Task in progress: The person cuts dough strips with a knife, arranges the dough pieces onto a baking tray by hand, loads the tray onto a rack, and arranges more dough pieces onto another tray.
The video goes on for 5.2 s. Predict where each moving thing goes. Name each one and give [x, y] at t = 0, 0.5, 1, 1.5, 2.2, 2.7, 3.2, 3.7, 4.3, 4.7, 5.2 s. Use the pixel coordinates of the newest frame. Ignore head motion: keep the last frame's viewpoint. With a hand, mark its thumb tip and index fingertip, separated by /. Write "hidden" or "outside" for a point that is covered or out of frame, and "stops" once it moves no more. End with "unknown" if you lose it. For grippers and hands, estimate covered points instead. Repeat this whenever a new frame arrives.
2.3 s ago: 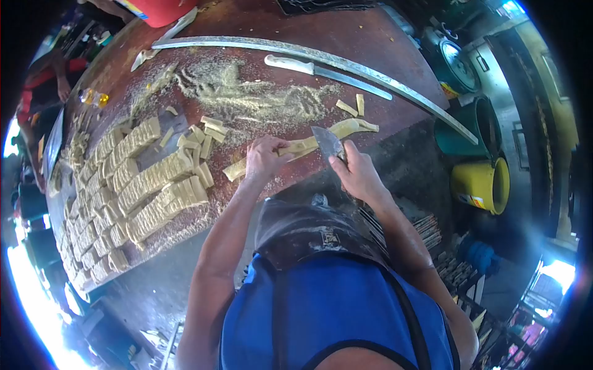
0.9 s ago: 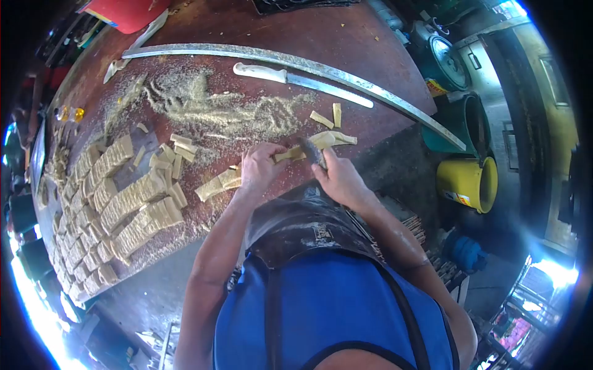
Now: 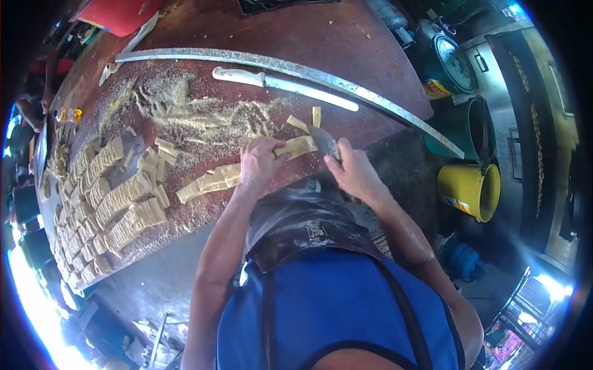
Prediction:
wide-bladed dough knife with dark handle: [326, 146] [306, 149] [359, 128] [344, 147] [348, 90] [353, 101] stops
long dough strip: [293, 148] [288, 149] [306, 139] [314, 142] hidden hidden hidden hidden hidden hidden hidden
left hand: [286, 157]/[282, 145] [283, 155]/[280, 144] [296, 147]/[291, 136] [312, 148]/[313, 136] [288, 130]/[287, 117] [297, 124]/[294, 117] [253, 105]/[256, 107] [189, 136]/[183, 124] [234, 180]/[229, 167] [236, 171]/[231, 160] [200, 163]/[191, 148]
right hand: [329, 156]/[339, 151] [308, 164]/[318, 156] [356, 131]/[363, 130] [354, 157]/[361, 152] [354, 110]/[357, 93] [324, 141]/[317, 130] [321, 139]/[322, 132] [267, 127]/[269, 121] [295, 149]/[286, 135] [281, 152]/[271, 139] [246, 173]/[244, 158]

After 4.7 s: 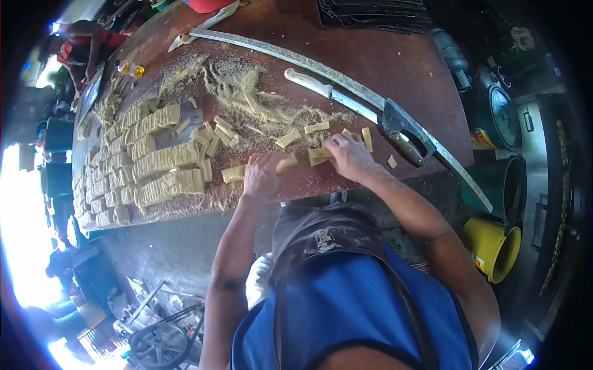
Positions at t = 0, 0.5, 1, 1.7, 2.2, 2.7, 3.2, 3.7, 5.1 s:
wide-bladed dough knife with dark handle: [406, 133] [406, 133] [406, 133] [407, 130] [307, 174] [239, 173] [231, 171] [282, 169] [297, 168]
flat dough piece: hidden [258, 143] [256, 140] [256, 140] [256, 140] [256, 140] [256, 140] [256, 140] [238, 161]
left hand: [286, 167]/[285, 156] [255, 150]/[250, 134] [240, 175]/[223, 161] [233, 179]/[229, 154] [236, 179]/[230, 169] [229, 183]/[228, 172] [226, 178]/[226, 167] [237, 177]/[228, 166] [241, 168]/[234, 154]
right hand: [331, 162]/[326, 147] [295, 171]/[297, 158] [269, 149]/[266, 137] [405, 140]/[409, 123] [305, 180]/[316, 165] [242, 188]/[249, 175] [229, 186]/[236, 179] [278, 170]/[287, 165] [291, 180]/[303, 177]

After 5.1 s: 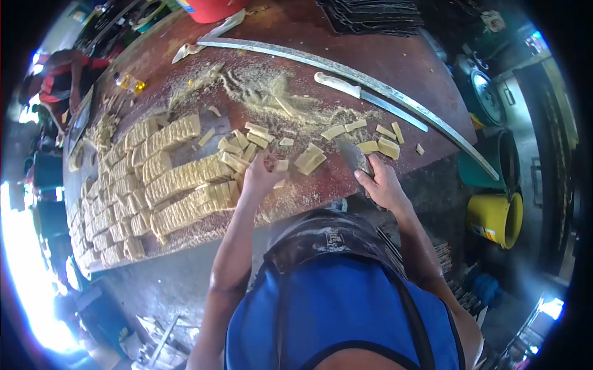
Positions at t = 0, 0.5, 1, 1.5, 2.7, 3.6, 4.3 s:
wide-bladed dough knife with dark handle: [357, 162] [343, 169] [321, 179] [312, 184] [291, 187] [380, 152] [344, 168]
flat dough piece: [280, 166] [294, 184] [292, 186] [292, 192] [287, 188] hidden hidden
flat dough piece: [309, 159] [309, 159] [309, 159] [309, 159] [309, 159] [309, 159] [309, 174]
left hand: [287, 173]/[274, 160] [296, 193]/[293, 176] [291, 193]/[273, 172] [297, 203]/[287, 176] [284, 189]/[278, 178] [261, 168]/[249, 155] [309, 182]/[301, 163]
right hand: [357, 172]/[365, 169] [350, 181]/[359, 172] [327, 192]/[334, 181] [320, 195]/[325, 183] [298, 203]/[305, 193] [382, 156]/[386, 153] [347, 178]/[356, 172]

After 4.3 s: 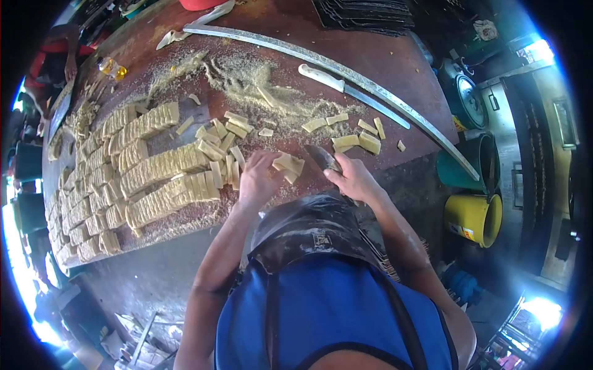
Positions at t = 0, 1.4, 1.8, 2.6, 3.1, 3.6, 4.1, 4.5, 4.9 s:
wide-bladed dough knife with dark handle: [324, 160] [297, 161] [284, 167] [356, 138] [383, 141] [358, 149] [320, 159] [315, 169] [306, 158]
flat dough piece: [346, 142] [346, 142] [346, 142] [346, 142] [348, 143] [300, 166] [294, 163] [291, 166] [289, 166]
left hand: [288, 173]/[280, 154] [282, 178]/[274, 159] [278, 179]/[271, 161] [287, 175]/[272, 165] [344, 152]/[344, 136] [290, 163]/[298, 154] [304, 172]/[286, 151] [298, 175]/[283, 156] [291, 182]/[271, 157]
right hand: [327, 171]/[337, 165] [301, 174]/[310, 167] [287, 181]/[296, 172] [357, 136]/[360, 133] [384, 142]/[388, 145] [357, 159]/[365, 161] [327, 170]/[333, 162] [323, 178]/[330, 171] [311, 167]/[318, 157]

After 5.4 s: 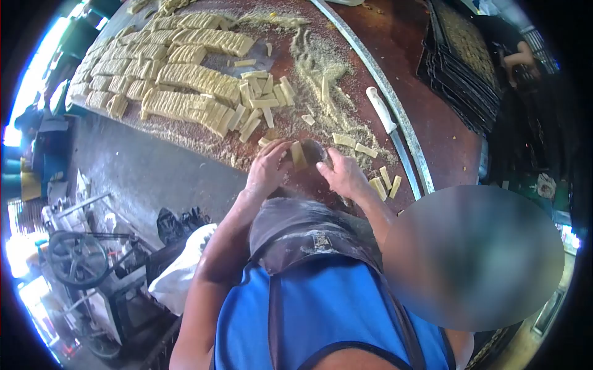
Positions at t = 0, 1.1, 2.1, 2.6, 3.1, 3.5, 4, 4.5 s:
wide-bladed dough knife with dark handle: [317, 154] [303, 155] [425, 187] [416, 198] [416, 198] [414, 192] [405, 224] [375, 183]
flat dough piece: [377, 189] [377, 189] [377, 189] [377, 189] [359, 175] [355, 177] [358, 179] [345, 180]
left hand: [289, 164]/[290, 143] [292, 159]/[292, 144] [285, 121]/[279, 104] [342, 152]/[348, 143] [345, 169]/[348, 155] [354, 179]/[353, 166] [352, 183]/[363, 176] [347, 183]/[354, 168]
right hand: [319, 165]/[328, 154] [304, 169]/[314, 163] [426, 193]/[433, 180] [393, 199]/[401, 190] [377, 187]/[388, 180] [406, 210]/[414, 201] [396, 236]/[409, 232] [373, 198]/[386, 191]

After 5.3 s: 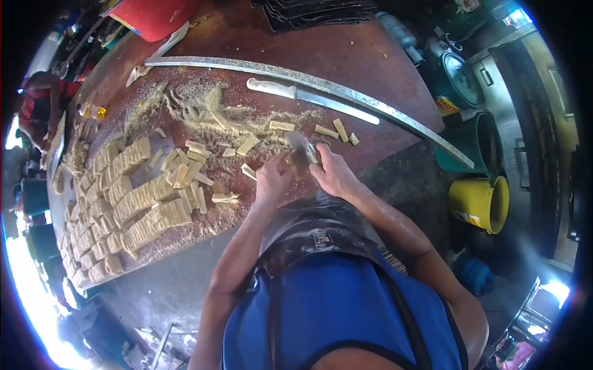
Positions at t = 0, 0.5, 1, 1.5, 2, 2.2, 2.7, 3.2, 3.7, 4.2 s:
wide-bladed dough knife with dark handle: [304, 150] [304, 150] [303, 162] [297, 139] [358, 109] [354, 111] [361, 117] stops
narrow dough stick: [326, 131] [326, 131] [326, 131] [326, 131] [326, 131] [326, 131] [326, 131] [313, 139] hidden hidden
narrow dough stick: [340, 130] [340, 130] [340, 130] [340, 130] [340, 130] [340, 130] [340, 130] [328, 121] [314, 112] [328, 111]
left hand: [293, 168]/[287, 151] [293, 167]/[288, 153] [290, 165]/[289, 152] [286, 168]/[286, 158] [300, 168]/[285, 161] [273, 165]/[258, 162] [213, 167]/[211, 161] [220, 163]/[216, 158] [225, 114]/[214, 117] [204, 135]/[206, 131]
right hand: [313, 163]/[319, 147] [313, 167]/[317, 149] [310, 179]/[317, 163] [300, 152]/[307, 146] [361, 126]/[354, 107] [359, 130]/[353, 116] [325, 154]/[320, 152] [314, 144]/[314, 140] [317, 112]/[307, 109] [326, 111]/[321, 110]

